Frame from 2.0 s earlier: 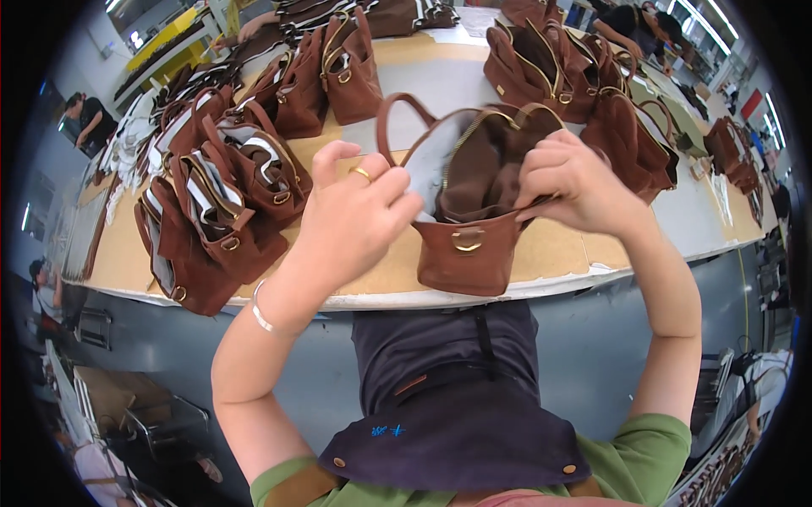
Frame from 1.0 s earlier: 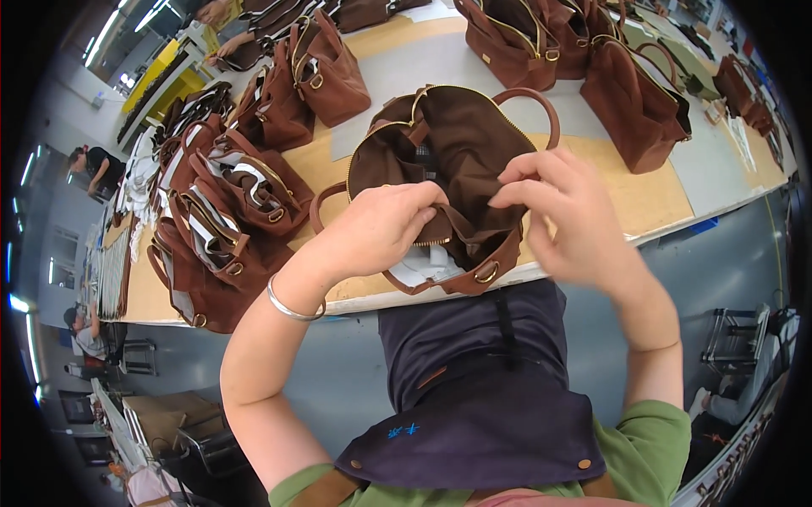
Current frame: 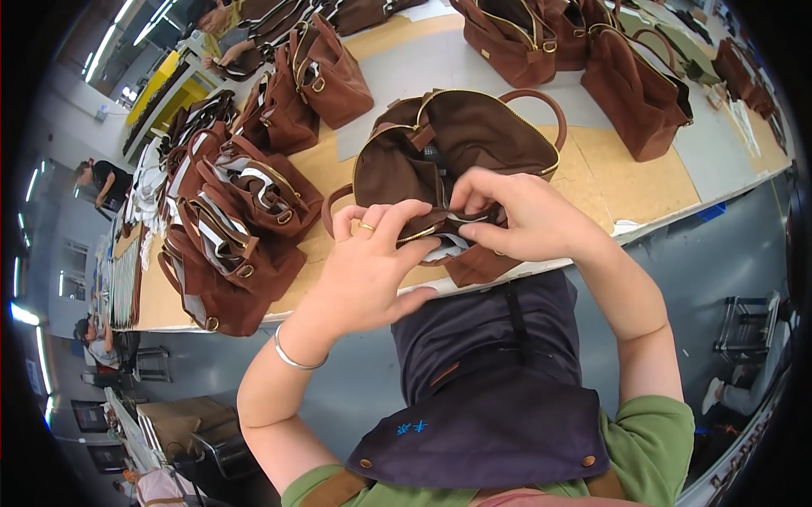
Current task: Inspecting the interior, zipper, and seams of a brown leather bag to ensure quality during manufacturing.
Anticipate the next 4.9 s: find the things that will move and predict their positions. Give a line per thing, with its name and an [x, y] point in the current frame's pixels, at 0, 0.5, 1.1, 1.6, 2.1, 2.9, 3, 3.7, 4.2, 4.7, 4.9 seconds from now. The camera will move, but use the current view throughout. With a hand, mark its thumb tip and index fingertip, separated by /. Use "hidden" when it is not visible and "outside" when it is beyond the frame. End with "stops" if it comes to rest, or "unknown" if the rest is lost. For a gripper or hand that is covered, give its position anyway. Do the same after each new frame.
brown leather handbag with gold zipper: [454, 177] [470, 181] [436, 193] stops
left hand: [422, 272]/[432, 257] [459, 211]/[449, 205] [428, 258]/[422, 259] [426, 266]/[430, 254] [444, 266]/[438, 264] [454, 278]/[441, 253] [447, 282]/[441, 252] [444, 266]/[434, 261] [441, 265]/[434, 259] [448, 262]/[434, 261] [447, 261]/[434, 259]
right hand: [467, 244]/[466, 220] [495, 266]/[494, 244] [498, 282]/[498, 270] [479, 248]/[476, 237] [480, 246]/[473, 243] [480, 248]/[471, 247] [478, 246]/[469, 244] [490, 267]/[477, 262] [483, 272]/[474, 260] stops

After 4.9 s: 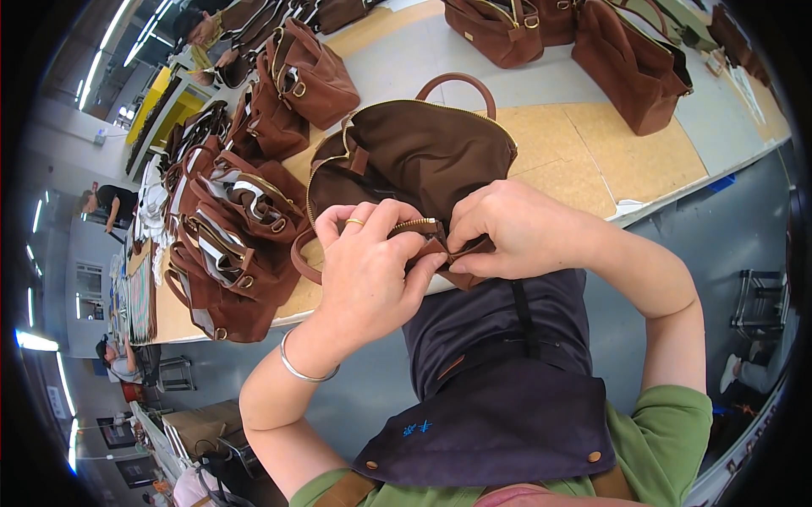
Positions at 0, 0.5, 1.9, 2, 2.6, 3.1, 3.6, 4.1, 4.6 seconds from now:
left hand: [434, 259]/[420, 259] [435, 261]/[422, 254] [431, 229]/[416, 232] [432, 227]/[415, 230] [434, 228]/[418, 234] [434, 231]/[417, 237] [427, 239]/[406, 226] [429, 226]/[406, 226] [434, 228]/[412, 228]
right hand: [471, 264]/[463, 255] [462, 266]/[461, 255] [468, 228]/[453, 223] [468, 229]/[453, 223] [472, 234]/[458, 229] [465, 235]/[457, 229] [469, 225]/[462, 225] [464, 223]/[463, 208] [464, 215]/[473, 210]

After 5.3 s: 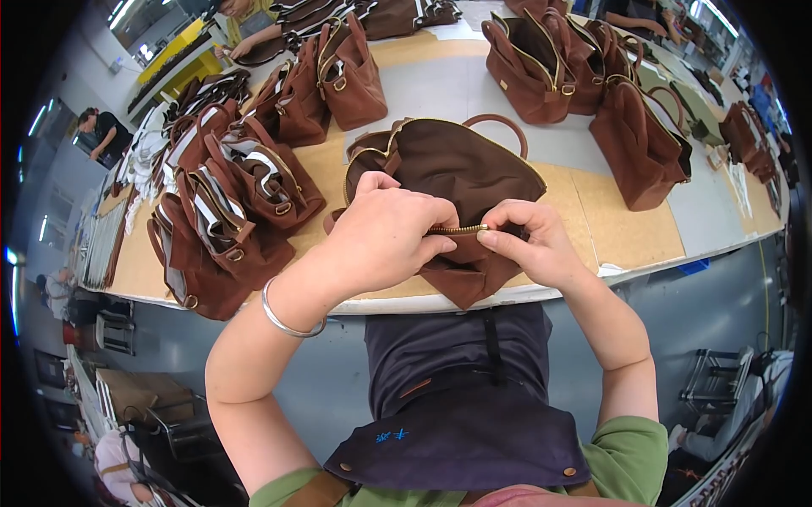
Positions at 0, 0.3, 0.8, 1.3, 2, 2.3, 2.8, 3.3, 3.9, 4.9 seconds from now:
brown leather handbag with gold zipper: [454, 205] [453, 205] [445, 205] [441, 209] [438, 209] [436, 209] [432, 211] [400, 208] [403, 212] [397, 219]
left hand: [443, 248]/[441, 236] [444, 249]/[440, 243] [464, 264]/[456, 256] [451, 263]/[443, 253] [443, 258]/[435, 253] [447, 263]/[438, 256] [422, 255]/[413, 249] [408, 280]/[410, 265] [420, 293]/[421, 278] [423, 287]/[418, 284]
right hand: [481, 238]/[482, 235] [477, 246]/[481, 241] [472, 281]/[479, 263] [460, 281]/[467, 270] [454, 272]/[458, 263] [449, 274]/[457, 269] [495, 269]/[492, 245] [474, 261]/[456, 241] [462, 284]/[451, 266] [454, 286]/[460, 276]

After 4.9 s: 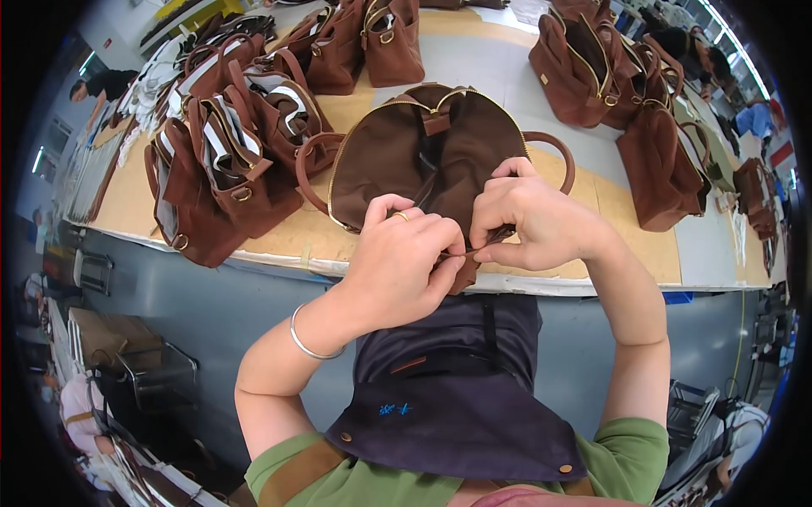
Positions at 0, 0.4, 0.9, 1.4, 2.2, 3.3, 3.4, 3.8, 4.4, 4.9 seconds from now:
brown leather handbag with gold zipper: [434, 184] [436, 189] [436, 188] [440, 189] [449, 184] [453, 186] stops
left hand: [452, 260]/[450, 256] [427, 276]/[409, 261] [408, 277]/[421, 249] [415, 266]/[426, 243] [448, 253]/[456, 245] [446, 267]/[452, 249] [451, 270]/[449, 262] [345, 214]/[308, 184] [489, 117]/[497, 82] [520, 143]/[521, 153]
right hand: [484, 264]/[491, 255] [486, 271]/[493, 260] [486, 268]/[481, 251] [480, 262]/[476, 251] [490, 250]/[479, 247] [478, 266]/[479, 263] [479, 264]/[479, 262] [582, 155]/[589, 127] [458, 342]/[425, 302] [569, 196]/[562, 169]

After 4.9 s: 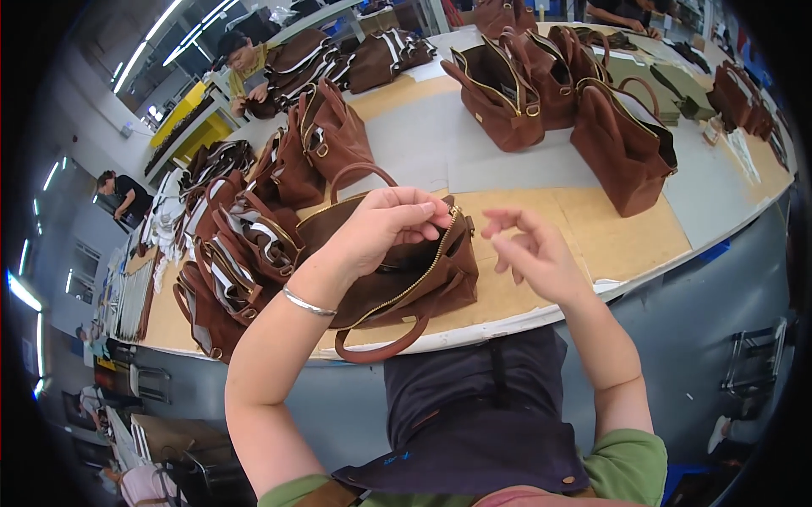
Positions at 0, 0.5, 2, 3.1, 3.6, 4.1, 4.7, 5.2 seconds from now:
brown leather handbag with gold zipper: [400, 269] [399, 271] [440, 278] [447, 310] [416, 314] [370, 320] [433, 284] [592, 176]
left hand: [435, 211]/[443, 217] [454, 214]/[461, 201] [338, 284]/[339, 280] [354, 322]/[355, 322] [368, 321]/[370, 306] [372, 311]/[373, 303] [381, 315]/[348, 276] [429, 268]/[415, 231]
right hand: [493, 240]/[485, 215] [477, 196]/[471, 183] [585, 298]/[589, 272] [561, 312]/[568, 297] [372, 315]/[358, 303] [451, 304]/[435, 296] [539, 341]/[546, 239] [658, 213]/[674, 206]

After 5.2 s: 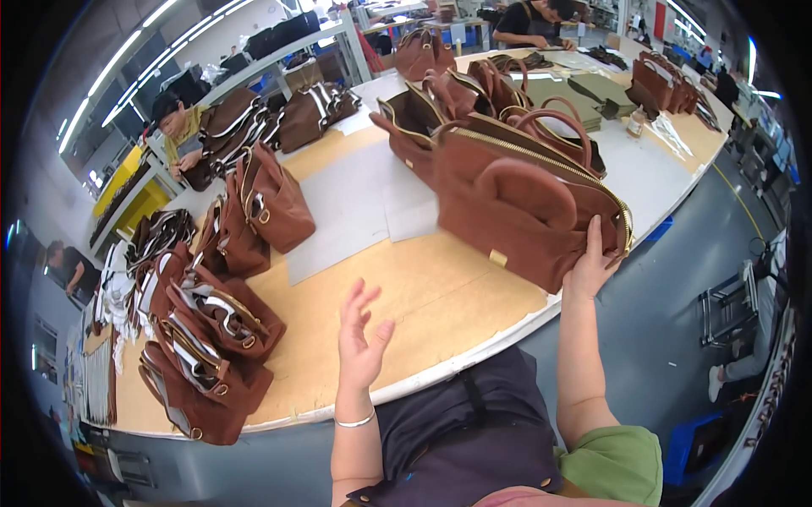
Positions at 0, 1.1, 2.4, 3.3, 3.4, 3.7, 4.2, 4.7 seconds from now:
brown leather handbag with gold zipper: [527, 205] [504, 202] stops
brown leather handbag with white interior: [231, 317] [229, 314] [397, 302] [397, 308] [399, 308] [393, 317] [396, 313] [395, 310]
left hand: [387, 319]/[367, 286] [273, 319]/[234, 299] [296, 346]/[298, 323] [396, 382]/[400, 369] [401, 376]/[398, 362] [376, 339]/[366, 331] [364, 299]/[361, 299] [453, 390]/[395, 377]
right hand: [594, 217]/[609, 206] [531, 301]/[535, 281] [542, 247]/[494, 244] [439, 336]/[413, 322] [430, 340]/[404, 328] [447, 282]/[430, 288] [443, 305]/[432, 293] [465, 370]/[438, 352]

